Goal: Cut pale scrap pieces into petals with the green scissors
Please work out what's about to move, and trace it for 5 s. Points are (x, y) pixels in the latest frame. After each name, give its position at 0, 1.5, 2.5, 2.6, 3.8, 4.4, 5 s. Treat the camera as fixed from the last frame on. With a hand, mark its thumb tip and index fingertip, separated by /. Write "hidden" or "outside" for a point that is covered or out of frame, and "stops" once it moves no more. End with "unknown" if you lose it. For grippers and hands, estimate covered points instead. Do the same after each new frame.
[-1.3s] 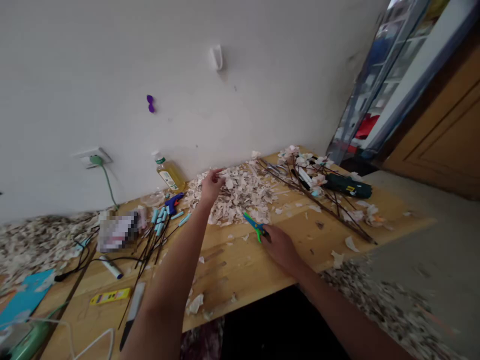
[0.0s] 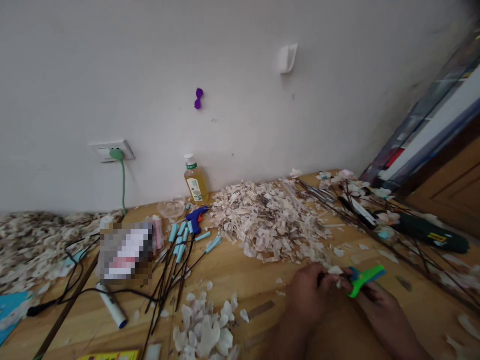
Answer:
green and blue scissors: hidden (359, 271) outside (341, 284) (318, 272) stops
pale scrap piece: (336, 271) (320, 258) (310, 259) (307, 258) (304, 259) (308, 258) (313, 264)
left hand: (336, 277)/(335, 281) (316, 256)/(306, 250) (317, 261)/(301, 252) (315, 263)/(297, 247) (317, 264)/(304, 257) (320, 264)/(307, 254) (320, 266)/(309, 261)

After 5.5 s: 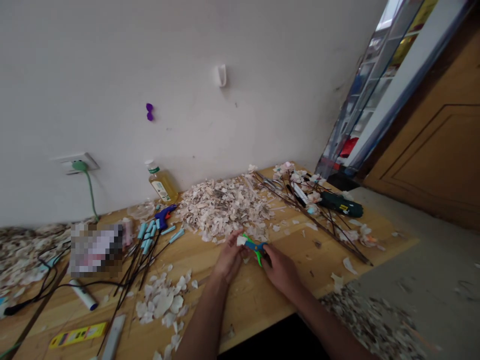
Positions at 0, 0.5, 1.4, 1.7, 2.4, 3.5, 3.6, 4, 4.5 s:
green and blue scissors: (257, 248) (255, 249) (256, 249) (256, 249) (255, 248) (254, 248) (255, 249) (270, 242) (254, 247)
left hand: (245, 242)/(242, 233) (243, 241)/(240, 239) (243, 238)/(242, 238) stops

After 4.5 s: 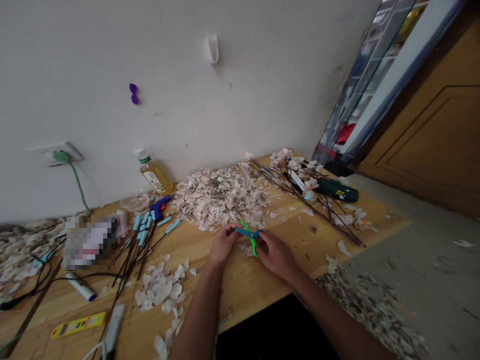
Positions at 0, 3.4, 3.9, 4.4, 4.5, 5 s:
green and blue scissors: (251, 235) (290, 303) (255, 229) (249, 235) stops
pale scrap piece: hidden hidden (239, 231) (230, 230) (227, 229) (224, 230)
left hand: (242, 230)/(242, 228) (254, 205)/(253, 205) (240, 230)/(234, 225) (229, 228)/(225, 228) (229, 228)/(223, 224) (225, 228)/(219, 225)
right hand: (259, 247)/(256, 241) (289, 317)/(288, 294) (259, 238)/(256, 228) (255, 247)/(252, 233) stops

